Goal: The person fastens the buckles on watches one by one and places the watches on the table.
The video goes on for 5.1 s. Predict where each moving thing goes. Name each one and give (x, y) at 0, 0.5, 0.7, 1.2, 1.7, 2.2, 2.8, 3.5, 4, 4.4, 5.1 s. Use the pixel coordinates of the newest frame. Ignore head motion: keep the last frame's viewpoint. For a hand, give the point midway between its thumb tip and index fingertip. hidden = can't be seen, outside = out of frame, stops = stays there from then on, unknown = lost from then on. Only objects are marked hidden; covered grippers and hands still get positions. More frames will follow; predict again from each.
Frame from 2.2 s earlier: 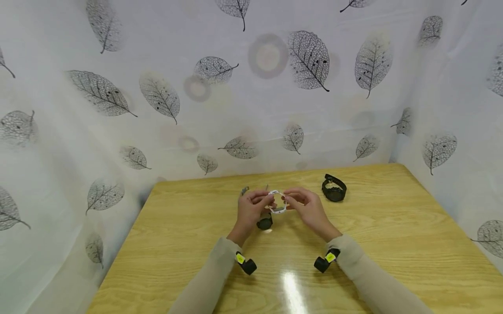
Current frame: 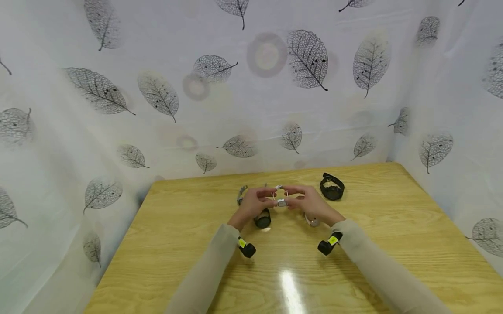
left hand: (277, 197) (277, 196) (278, 197) (278, 198) (277, 198) (275, 197) (256, 191) (239, 189) stops
right hand: (283, 194) (283, 192) (283, 193) (283, 196) (283, 195) (282, 195) (281, 188) (269, 185) (257, 184) (254, 188) (253, 193)

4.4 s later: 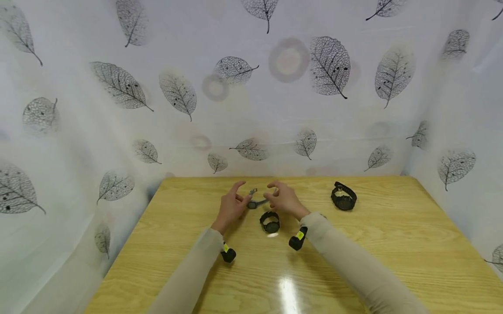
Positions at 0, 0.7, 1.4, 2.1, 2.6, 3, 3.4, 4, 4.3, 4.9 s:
left hand: (248, 189) (248, 192) (250, 196) (251, 200) (249, 197) (250, 193) (253, 189) stops
right hand: (265, 191) (263, 197) (265, 194) (263, 198) (266, 196) (267, 191) (269, 184) (271, 179) stops

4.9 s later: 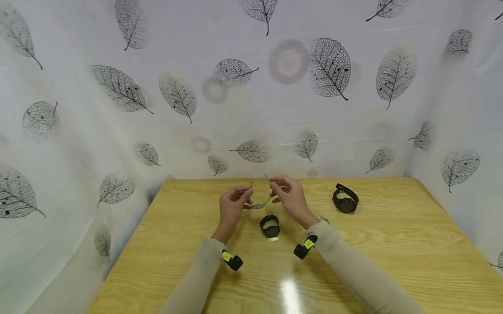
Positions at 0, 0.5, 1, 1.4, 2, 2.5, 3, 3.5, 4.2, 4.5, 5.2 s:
left hand: (251, 190) (249, 187) (249, 186) (249, 187) (253, 188) (258, 191) (259, 191) (259, 194) (264, 199) stops
right hand: (269, 182) (270, 182) (270, 182) (267, 186) (265, 192) (267, 190) (268, 190) (267, 192) (266, 193) (267, 195) (267, 198)

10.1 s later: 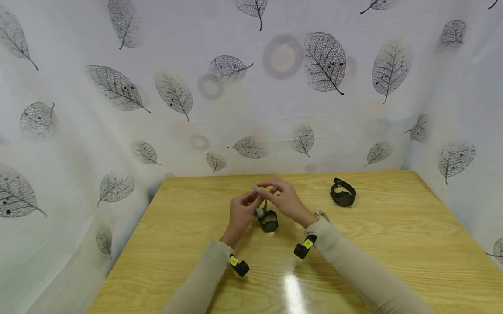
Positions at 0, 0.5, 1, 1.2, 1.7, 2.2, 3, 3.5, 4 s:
right hand: (258, 189) (254, 192) (261, 187) (263, 187) (266, 188) stops

